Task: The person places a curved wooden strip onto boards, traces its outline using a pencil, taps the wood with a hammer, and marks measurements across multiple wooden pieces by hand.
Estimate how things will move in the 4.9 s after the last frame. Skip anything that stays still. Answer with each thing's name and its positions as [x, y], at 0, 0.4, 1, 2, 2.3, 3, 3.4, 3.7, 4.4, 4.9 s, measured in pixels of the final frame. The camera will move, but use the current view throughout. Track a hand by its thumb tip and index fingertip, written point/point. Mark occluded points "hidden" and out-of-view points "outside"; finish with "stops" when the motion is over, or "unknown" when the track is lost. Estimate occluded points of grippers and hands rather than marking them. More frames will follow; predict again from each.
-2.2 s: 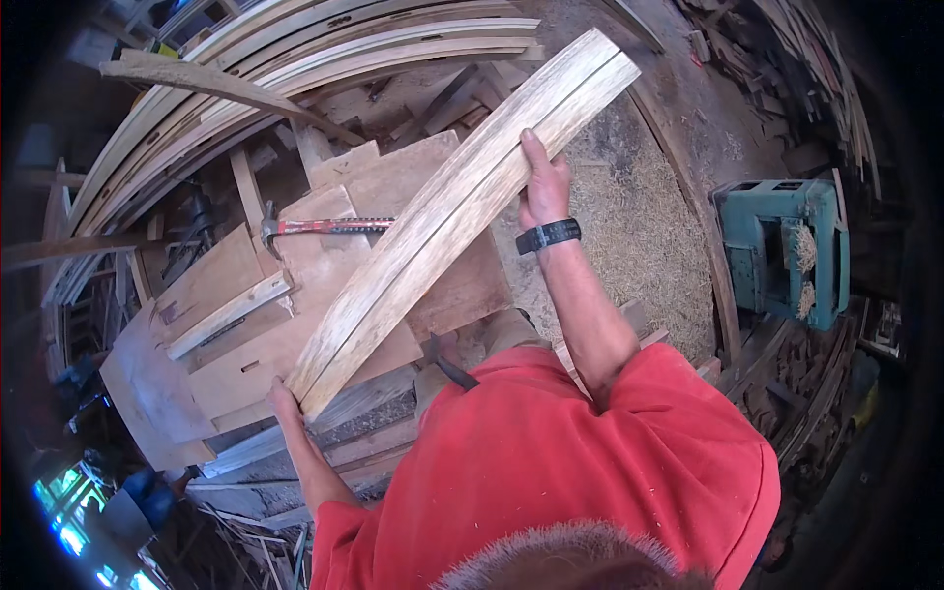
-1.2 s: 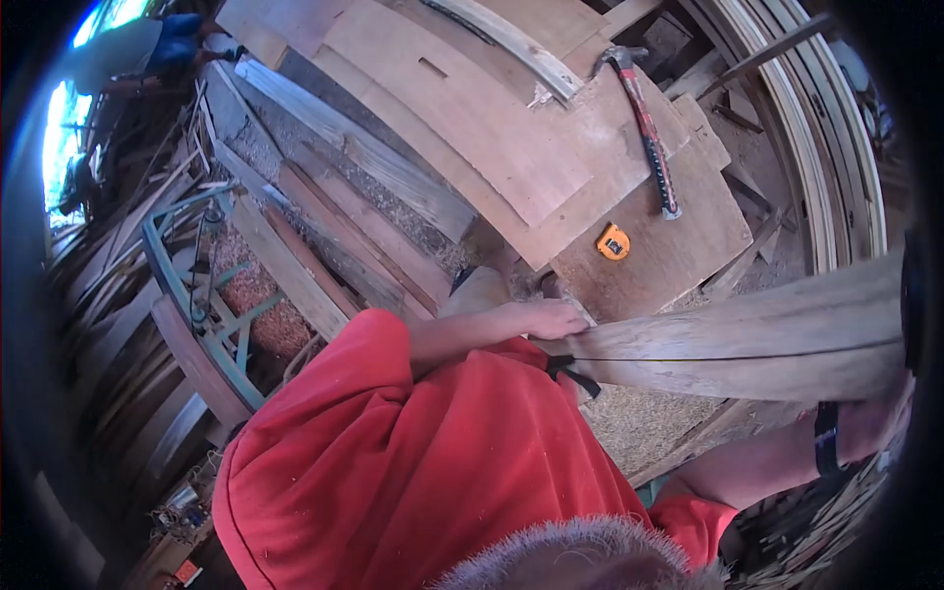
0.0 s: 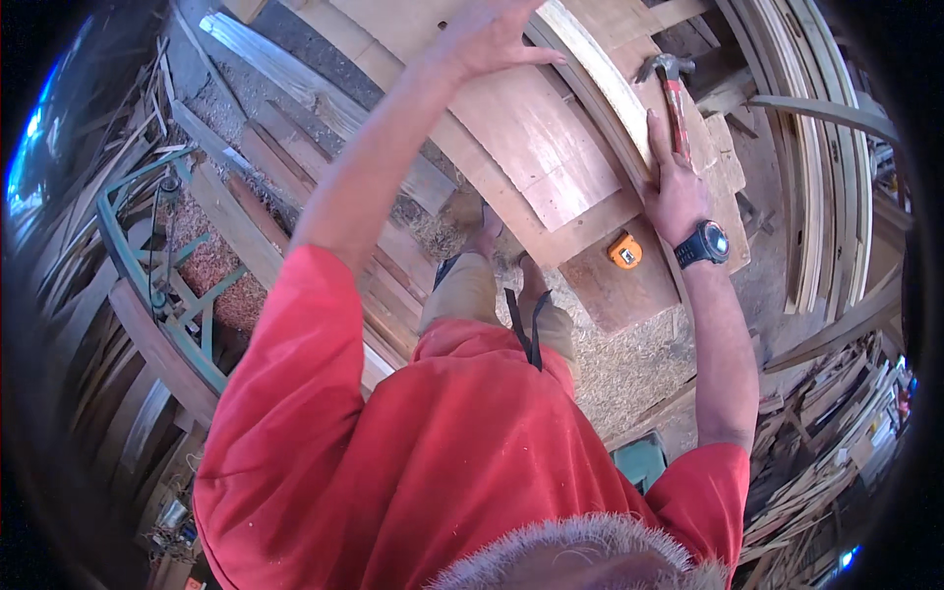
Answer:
long pale wooden plank: [617, 111] [615, 120] [637, 166] [649, 197] [670, 222] [666, 231] [660, 204] [656, 197] stops
left hand: [565, 45]/outside [545, 55]/[590, 38] [533, 50]/[571, 33] [534, 51]/[559, 34] [534, 46]/[566, 27] [515, 41]/[543, 16] [541, 49]/[560, 29] [541, 56]/[575, 42] [535, 52]/[566, 33] [530, 48]/[562, 32]
right hand: [655, 184]/[654, 112] [648, 188]/[648, 123] [645, 199]/[661, 167] [748, 270]/[759, 252] [625, 342]/[620, 332] [567, 361]/[558, 357] [575, 386]/[567, 379] [582, 376]/[580, 369] [571, 398]/[570, 396] [564, 411]/[561, 412]

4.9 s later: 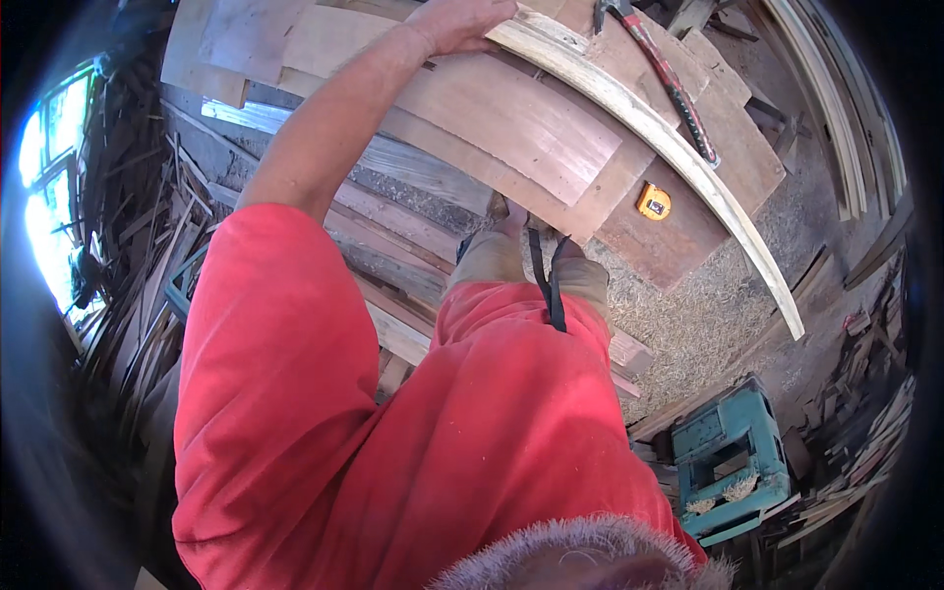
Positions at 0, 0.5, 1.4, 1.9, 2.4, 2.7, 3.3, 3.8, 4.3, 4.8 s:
long pale wooden plank: [659, 136] [659, 136] [637, 117] [639, 115] [641, 117] [644, 120] [648, 129] stops
yellow pencil: hidden [664, 385] [535, 108] [515, 90] [514, 92] [495, 82] [498, 62] [486, 87] [506, 75] [493, 88]
left hand: [486, 43]/[505, 16] [495, 42]/[512, 15] [523, 39]/[534, 7] [520, 25]/[526, 17] stops
right hand: [641, 376]/[640, 378] [641, 398]/[642, 404] [516, 83]/[516, 67] [500, 71]/[504, 55] [488, 89]/[495, 90] [488, 92]/[479, 112] [496, 67]/[499, 75] [477, 62]/[469, 67] [508, 80]/[499, 84] [487, 65]/[483, 63]

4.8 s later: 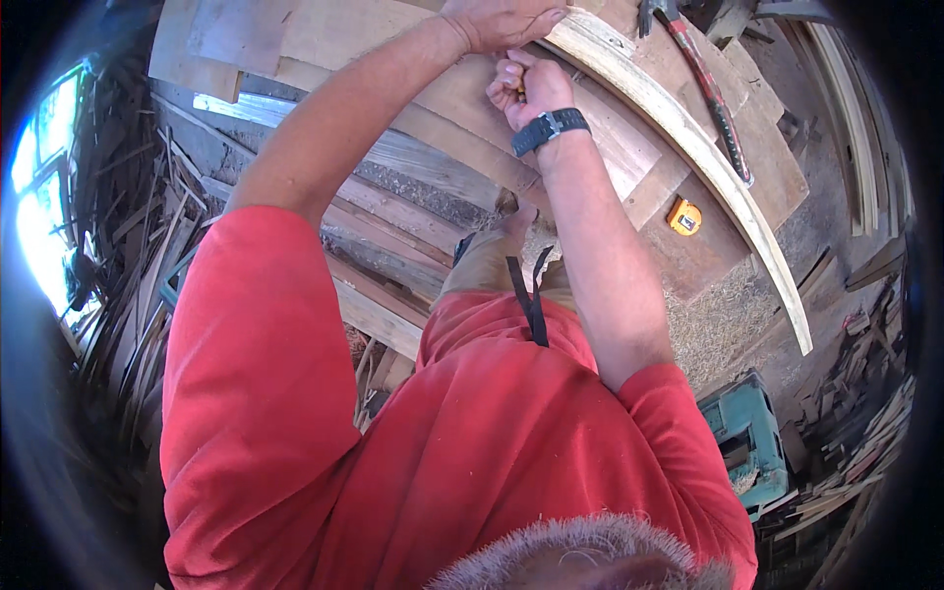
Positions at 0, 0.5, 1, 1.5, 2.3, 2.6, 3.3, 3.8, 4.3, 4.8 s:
long pale wooden plank: [693, 147] [673, 125] [686, 131] [716, 127] [747, 124] [744, 112] [654, 50] [433, 127] [385, 72] [253, 89]
yellow pencil: [521, 86] [710, 202] [758, 201] [797, 269] [790, 282] [795, 271] [746, 206] [517, 140] [325, 124] [229, 102]
left hand: [563, 18]/[561, 11] [563, 27]/[563, 9] [566, 15]/outside [483, 58]/[478, 31] [492, 47]/[474, 23] [492, 50]/[476, 24] [451, 56]/[428, 22] [215, 67]/[231, 49] [337, 182]/[356, 110] [245, 102]/[261, 76]
right hand: [514, 60]/[511, 57] [690, 193]/[696, 183] [741, 222]/[763, 202] [775, 278]/[799, 263] [764, 287]/[789, 278] [770, 271]/[795, 262] [723, 215]/[758, 193] [549, 158]/[537, 105] [360, 100]/[351, 84] [251, 83]/[213, 55]

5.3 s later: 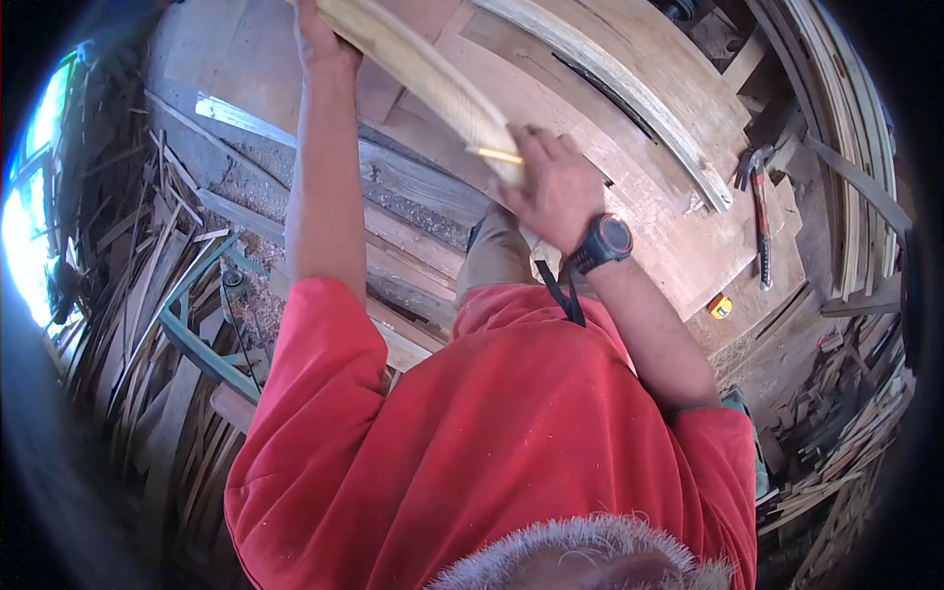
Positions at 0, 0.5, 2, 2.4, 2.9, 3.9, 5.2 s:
long pale wooden plank: [383, 44] [370, 1] outside outside outside outside outside
yellow pencil: [499, 155] [511, 51] [556, 47] [549, 47] [555, 47] [609, 91] [499, 100]
left hand: outside outside [455, 28]/outside [455, 27]/outside [453, 27]/outside [458, 28]/outside [465, 26]/outside
right hand: [507, 184]/[518, 130] [522, 76]/[529, 42] [539, 70]/[573, 32] [539, 73]/[569, 32] [543, 72]/[568, 37] [590, 106]/[594, 101] [507, 86]/[494, 89]

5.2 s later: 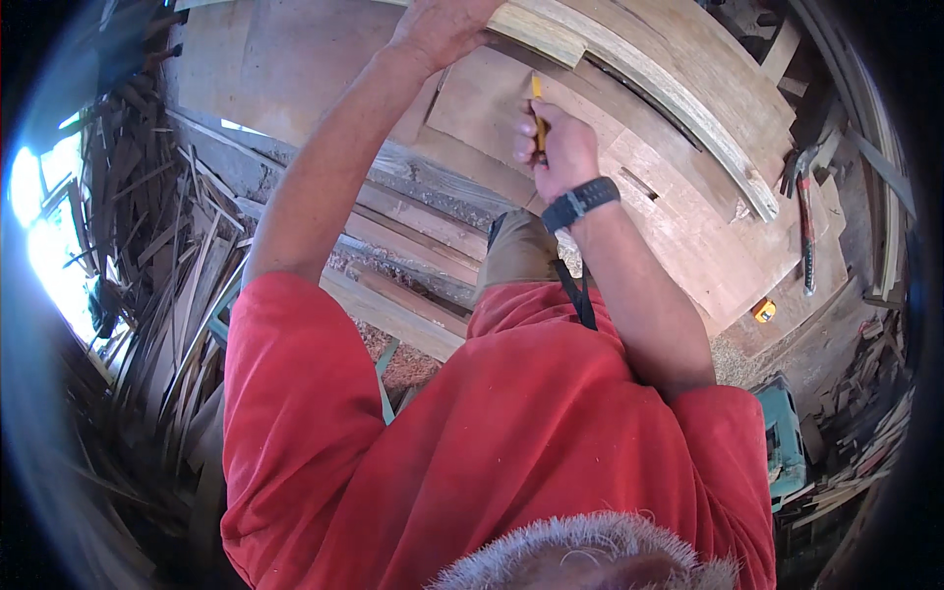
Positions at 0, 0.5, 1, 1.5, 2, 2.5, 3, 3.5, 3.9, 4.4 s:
long pale wooden plank: [406, 4] [401, 4] outside [405, 3] [405, 7] [349, 33] [316, 71] [310, 82] [324, 72] [346, 74]
yellow pencil: [538, 112] [582, 116] [568, 98] [551, 120] [615, 145] [677, 184] [740, 277] [746, 287] stops
left hand: [492, 31]/outside [491, 33]/outside [488, 33]/outside [489, 34]/outside [488, 35]/outside [430, 82]/[443, 56] [398, 136]/[415, 117] [379, 175]/[408, 148] [380, 162]/[411, 135] [386, 153]/[414, 116]
right hand: [546, 96]/[532, 100] [575, 97]/[573, 105] [559, 82]/[557, 88] [544, 97]/[533, 108] [613, 128]/[603, 133] [653, 196]/[673, 187] [709, 263]/[745, 273] [715, 272]/[753, 290] [721, 274]/[742, 284] [725, 276]/[732, 293]

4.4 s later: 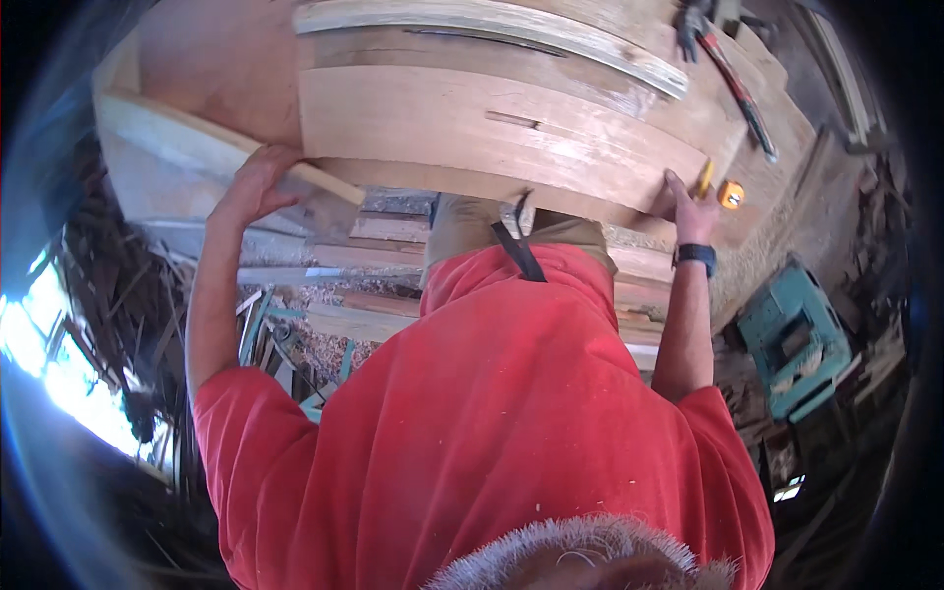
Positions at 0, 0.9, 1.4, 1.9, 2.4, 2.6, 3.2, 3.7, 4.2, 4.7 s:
yellow pencil: [705, 178] [713, 179] [720, 176] [718, 172] [743, 181] [729, 179] [700, 162] stops
thin plywood template with slot: [499, 130] [504, 124] [502, 124] [498, 121] [499, 125] [500, 120] [483, 117] stops
left hand: [293, 193]/[303, 152] [334, 97]/[311, 100] [307, 115]/[297, 109] [295, 101]/[289, 102] [301, 112]/[302, 115] [290, 102]/[291, 103] [282, 90]/[278, 94] stops
right hand: [671, 174]/[689, 190] [684, 170]/[697, 187] [694, 169]/[705, 183] [694, 163]/[706, 180] [713, 165]/[723, 178] [702, 168]/[711, 182] [672, 154]/[680, 164] stops

